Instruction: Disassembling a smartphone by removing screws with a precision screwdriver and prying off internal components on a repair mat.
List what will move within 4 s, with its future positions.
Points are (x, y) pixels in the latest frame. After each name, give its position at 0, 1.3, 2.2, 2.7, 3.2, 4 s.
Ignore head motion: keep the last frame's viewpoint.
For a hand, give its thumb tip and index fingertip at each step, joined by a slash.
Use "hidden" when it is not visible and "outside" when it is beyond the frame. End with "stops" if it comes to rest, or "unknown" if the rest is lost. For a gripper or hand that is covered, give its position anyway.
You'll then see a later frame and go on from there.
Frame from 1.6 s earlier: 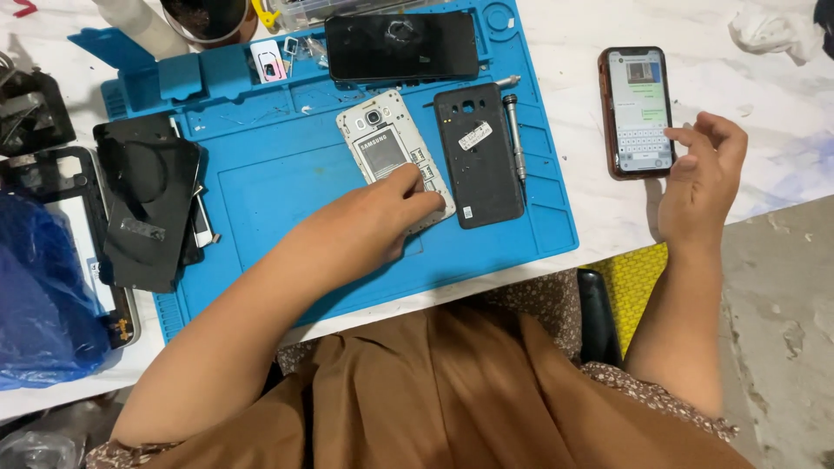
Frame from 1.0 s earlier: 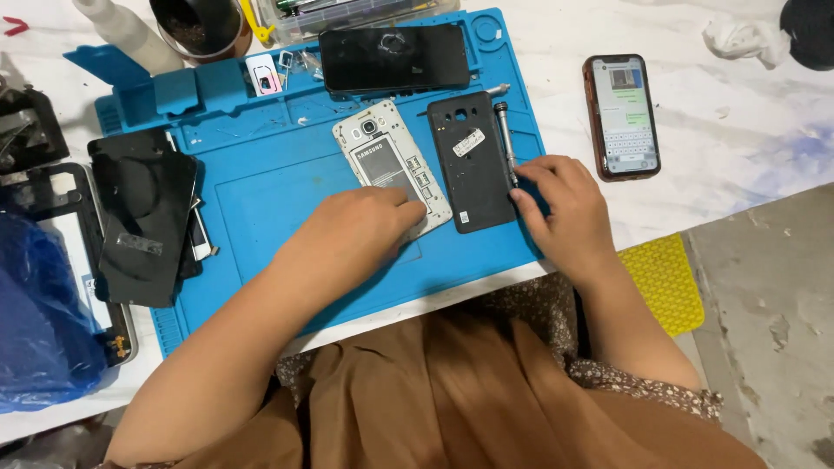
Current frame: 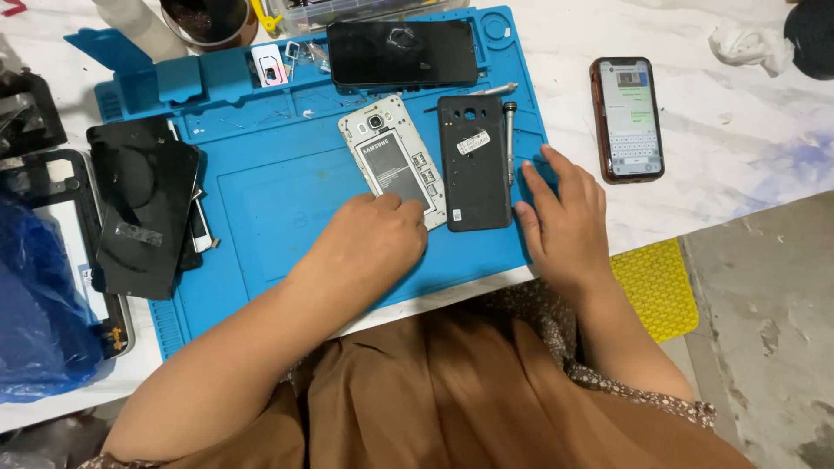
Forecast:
silver precision screwdriver: (509, 143) (572, 126) (527, 200) (524, 189) (519, 176) hidden
right hand: (517, 203)/(526, 167) (554, 131)/(557, 106) (528, 198)/(507, 168) (518, 179)/(494, 156) (502, 168)/(494, 157) (446, 217)/(432, 203)

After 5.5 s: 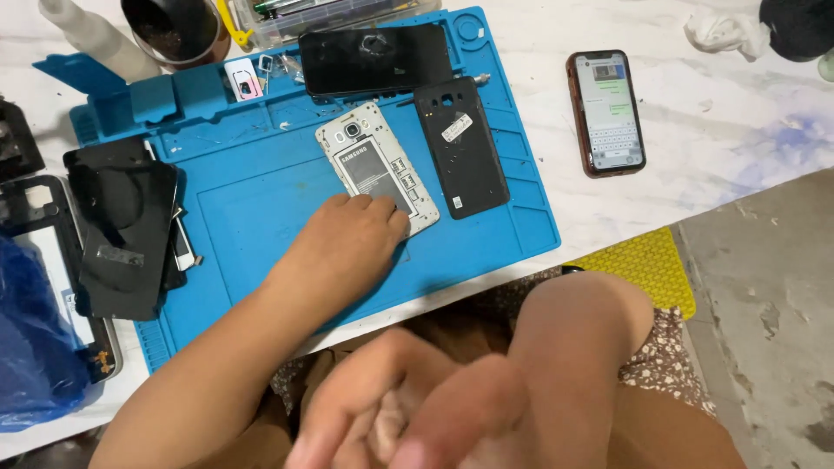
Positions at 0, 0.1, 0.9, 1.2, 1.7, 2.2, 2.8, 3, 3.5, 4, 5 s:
silver precision screwdriver: hidden hidden (527, 450) (456, 246) (429, 235) (448, 241) (461, 240) (464, 238) (462, 235) (457, 237) hidden
left hand: (378, 238)/(385, 233) (378, 239)/(385, 231) (371, 233)/(382, 232) (378, 237)/(388, 253) (365, 243)/(378, 252) (366, 234)/(377, 242) (372, 235)/(392, 231) (373, 240)/(400, 232) (371, 241)/(402, 240) (377, 240)/(406, 236) (368, 243)/(397, 242)
right hand: (446, 434)/(453, 358) (426, 461)/(428, 395) (571, 347)/(534, 342) (438, 288)/(476, 237) (417, 240)/(424, 230) (425, 234)/(402, 226) (437, 230)/(410, 219) (440, 225)/(417, 218) (439, 225)/(416, 214) (433, 225)/(411, 214) (430, 225)/(414, 215)

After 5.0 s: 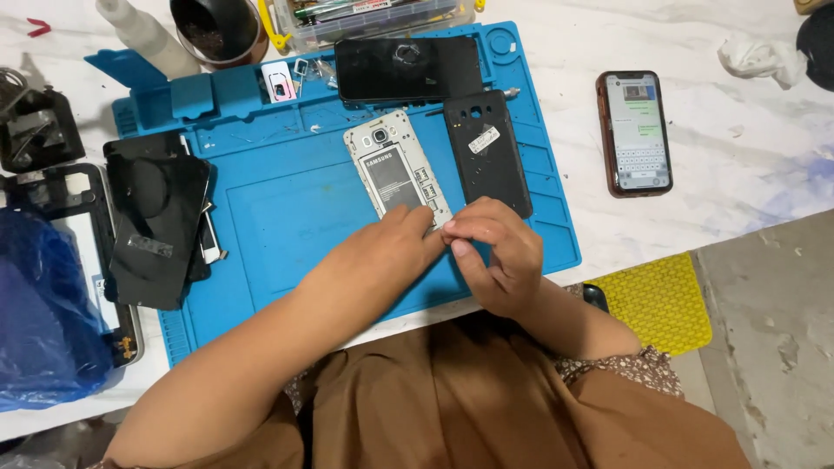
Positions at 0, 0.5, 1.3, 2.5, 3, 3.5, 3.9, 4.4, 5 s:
silver precision screwdriver: hidden hidden hidden (442, 238) (430, 244) (424, 246) (422, 248) (418, 249) (417, 257)
left hand: (392, 252)/(420, 253) (391, 247)/(419, 250) (395, 235)/(414, 232) (385, 229)/(393, 235) stops
right hand: (457, 239)/(442, 229) (456, 240)/(441, 230) (462, 238)/(443, 227) (422, 250)/(460, 218) (410, 252)/(426, 246) (405, 253)/(429, 250) (413, 257)/(398, 252) (410, 253)/(410, 253) (415, 255)/(406, 258)

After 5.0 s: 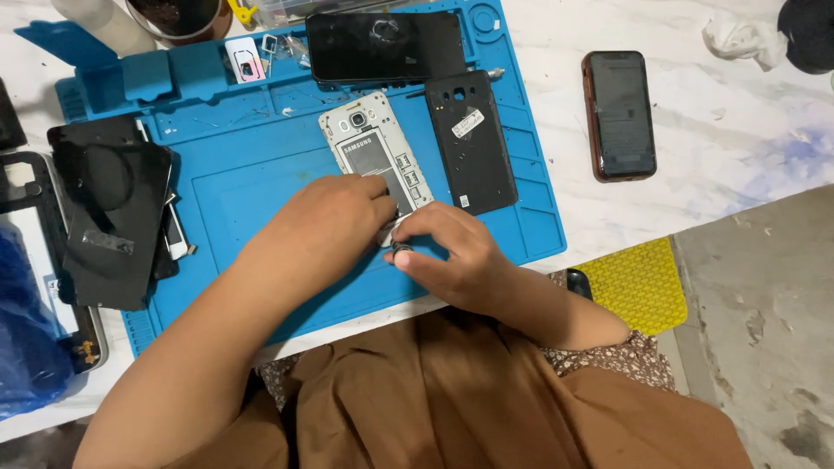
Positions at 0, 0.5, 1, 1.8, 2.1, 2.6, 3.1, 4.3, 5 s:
silver precision screwdriver: (399, 249) (402, 240) (396, 239) (405, 226) (404, 229) (400, 238) (402, 232) (410, 230) (409, 229)
left hand: (361, 220)/(372, 224) (360, 217)/(374, 220) (358, 220)/(373, 222) (359, 222)/(371, 221) (358, 217)/(370, 219) (358, 215)/(370, 217) (358, 215)/(370, 217) (370, 227)/(377, 230) (376, 233)/(376, 232)
right hand: (397, 247)/(386, 251) (394, 246)/(403, 240) (384, 263)/(396, 238) (400, 234)/(413, 212) (395, 236)/(414, 215) (388, 256)/(400, 240) (399, 241)/(408, 223) (402, 240)/(426, 214) (396, 238)/(425, 216)

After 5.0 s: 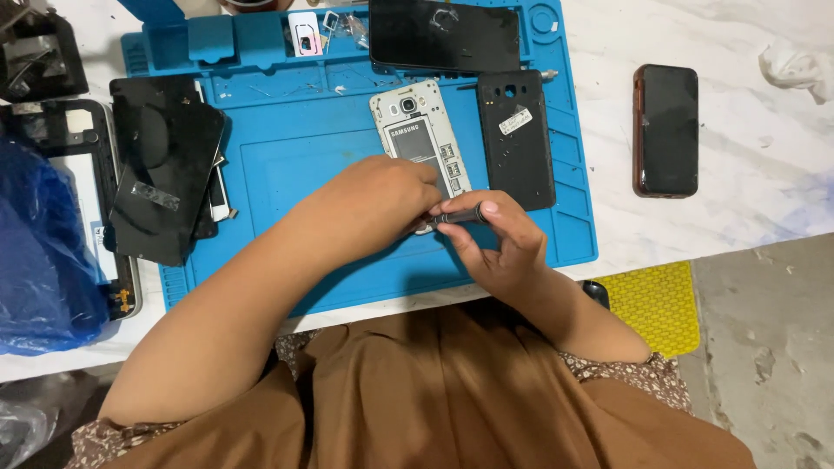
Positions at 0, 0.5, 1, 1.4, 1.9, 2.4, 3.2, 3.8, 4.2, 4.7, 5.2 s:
silver precision screwdriver: (457, 216) (481, 207) (472, 213) (453, 220) (462, 229) (465, 233) (463, 267) (462, 249) (461, 237) (460, 233) (472, 225)
left hand: (415, 219)/(416, 219) (418, 215)/(420, 214) (422, 212)/(421, 207) (421, 214)/(423, 208) (413, 206)/(416, 202) (405, 206)/(408, 199) (522, 144)/(517, 155) (459, 166)/(459, 163) (421, 220)/(423, 205) (434, 229)/(441, 223) (442, 221)/(439, 220)
right hand: (440, 225)/(477, 205) (466, 219)/(514, 189) (455, 221)/(496, 192) (444, 224)/(462, 207) (451, 232)/(474, 228) (453, 239)/(465, 237) (456, 262)/(460, 256) (468, 242)/(464, 244) (446, 247)/(469, 242) (457, 236)/(467, 234) (466, 227)/(485, 222)

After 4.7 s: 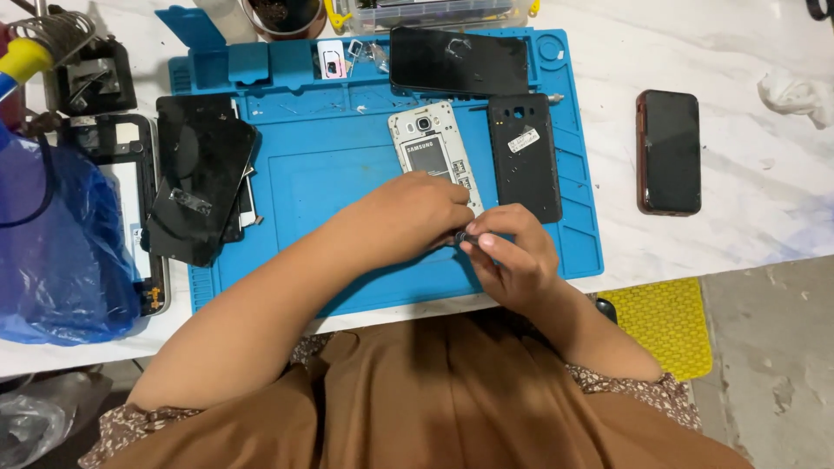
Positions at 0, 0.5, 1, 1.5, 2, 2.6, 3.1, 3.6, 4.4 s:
silver precision screwdriver: (470, 238) (482, 231) (484, 237) (519, 233) (553, 234) (625, 214) (601, 206) (592, 206) (600, 212)
left hand: (446, 238)/(452, 232) (453, 230)/(450, 230) (450, 224)/(450, 227) (432, 223)/(436, 202) (447, 231)/(451, 227) (452, 219)/(445, 236) (465, 221)/(454, 230) (463, 222)/(452, 232) (441, 216)/(452, 237)
right hand: (467, 242)/(477, 239) (476, 234)/(495, 228) (476, 241)/(497, 239) (501, 235)/(563, 238) (538, 229)/(620, 252) (611, 204)/(694, 238) (585, 201)/(660, 215) (578, 200)/(649, 214) (583, 207)/(656, 224)

